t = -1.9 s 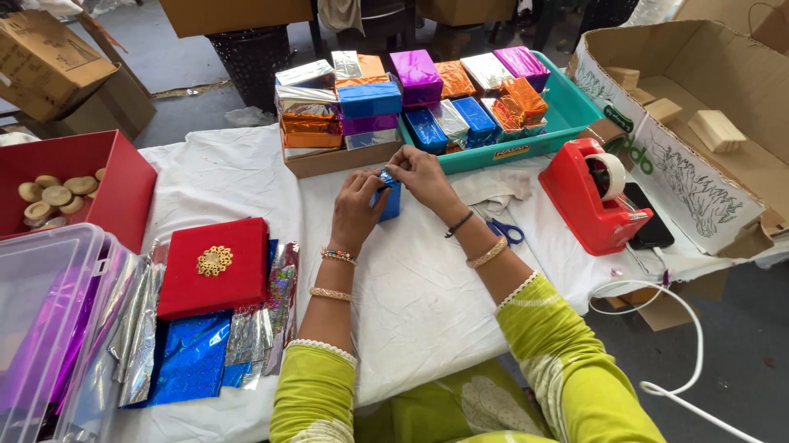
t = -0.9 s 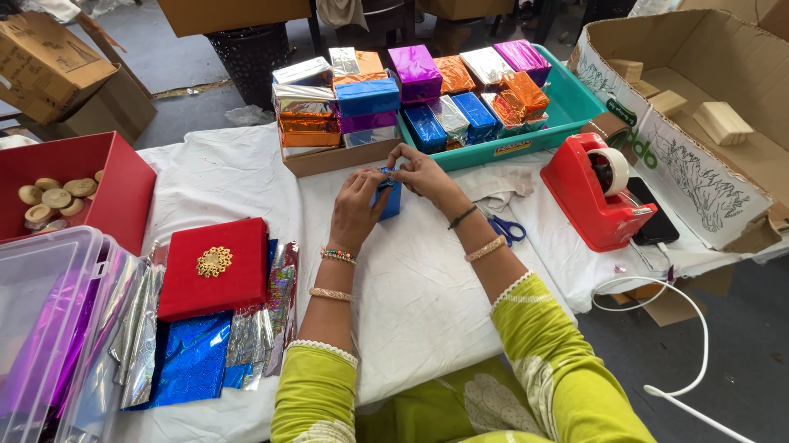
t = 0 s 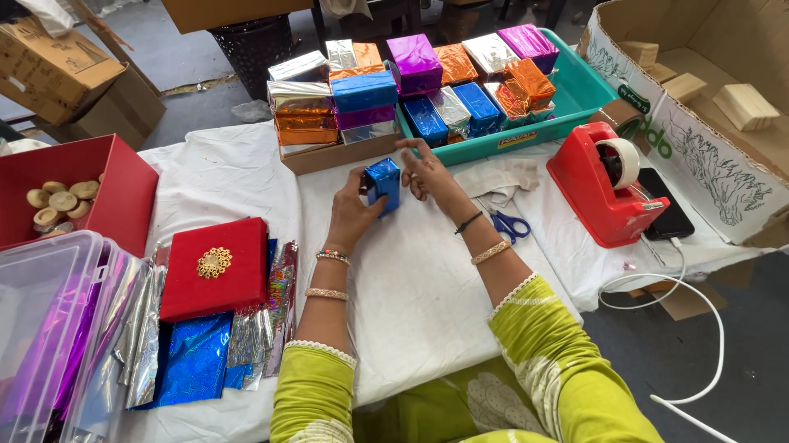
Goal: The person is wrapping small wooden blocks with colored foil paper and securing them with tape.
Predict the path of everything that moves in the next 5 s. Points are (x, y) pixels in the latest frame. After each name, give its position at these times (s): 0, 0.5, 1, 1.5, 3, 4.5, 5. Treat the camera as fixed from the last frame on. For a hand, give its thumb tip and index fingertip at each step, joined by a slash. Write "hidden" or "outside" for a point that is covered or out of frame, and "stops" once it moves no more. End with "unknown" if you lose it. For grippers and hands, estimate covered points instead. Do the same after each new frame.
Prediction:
blue foil-wrapped block: (383, 186) (383, 179) (373, 182) (399, 144) (477, 60) (469, 71) (452, 92)
left hand: (387, 199)/(371, 168) (371, 197)/(363, 158) (352, 173)/(353, 161) (339, 175)/(351, 170) (365, 191)/(371, 190) stops
right hand: (399, 159)/(392, 154) (403, 168)/(394, 159) (397, 173)/(390, 173) (427, 146)/(423, 153) (490, 58)/(487, 67) (462, 92)/(490, 73) (444, 116)/(471, 90)

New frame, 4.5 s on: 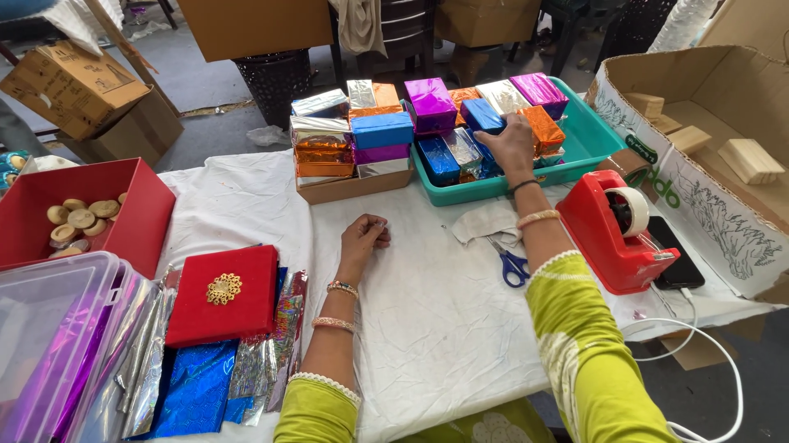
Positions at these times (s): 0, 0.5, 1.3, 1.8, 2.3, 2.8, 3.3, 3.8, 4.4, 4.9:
blue foil-wrapped block: (482, 116) (466, 135) (467, 134) stops
wooden box with swivel lid: (644, 105) (644, 105) (644, 105) (644, 105) (644, 105) (644, 105) (644, 105) (644, 105) (644, 105) (668, 108)
right hand: (475, 135)/(502, 120) (458, 157)/(484, 135) (456, 157)/(485, 134) (471, 167)/(502, 135) (631, 119)/(642, 108) (709, 182)/(735, 175) (662, 134)/(671, 130) (650, 120)/(646, 77) (653, 109)/(660, 69) (651, 109)/(661, 85)

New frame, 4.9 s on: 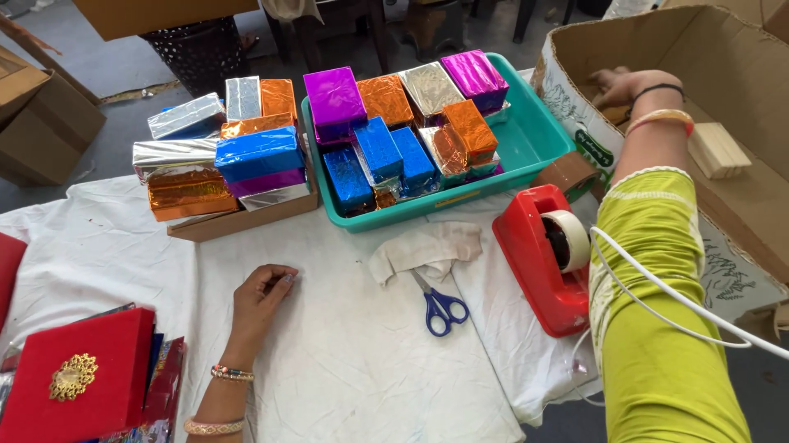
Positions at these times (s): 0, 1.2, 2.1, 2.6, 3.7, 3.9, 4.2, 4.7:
wooden box with swivel lid: (610, 101) (635, 144) (357, 194) (316, 297) (307, 267) (316, 279) (315, 281) (330, 275)
small off-white cleaning cloth: (425, 250) (425, 250) (425, 250) (425, 250) (425, 250) (449, 257) (423, 259) (276, 289)
left hand: (288, 280)/(292, 273) (289, 278)/(293, 274) (295, 282)/(290, 261) (300, 296)/(289, 262) (301, 299)/(279, 251) (290, 310)/(279, 262) (289, 312)/(283, 268) (288, 305)/(269, 252)
right hand: (593, 100)/(605, 69) (598, 141)/(622, 124) (362, 182)/(379, 156) (326, 315)/(322, 263) (328, 272)/(337, 244) (368, 273)/(370, 253) (426, 250)/(421, 233) (289, 314)/(268, 300)

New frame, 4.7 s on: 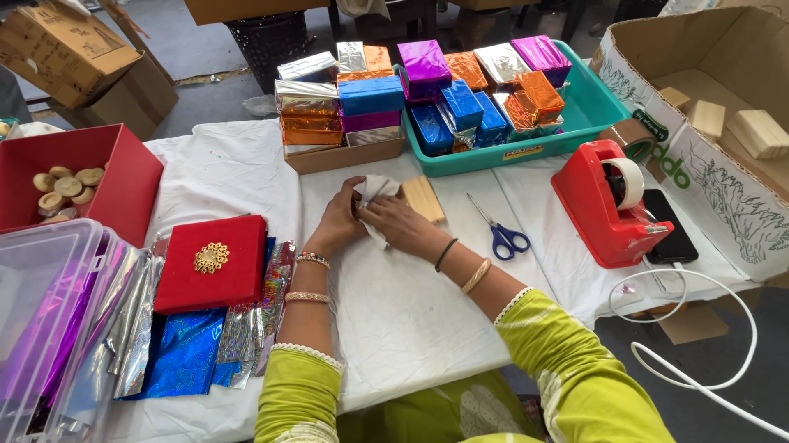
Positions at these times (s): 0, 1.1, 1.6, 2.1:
wooden box with swivel lid: (413, 199) (405, 203) (384, 202) (402, 202)
small off-white cleaning cloth: (377, 197) (450, 193) (485, 195) (485, 195)
left hand: (372, 225)/(362, 179) (376, 226)/(370, 192) (370, 226)/(365, 195) (170, 144)/(172, 142)
right hand: (378, 226)/(364, 212) (453, 158)/(464, 164) (402, 214)/(390, 186) (409, 175)/(406, 181)

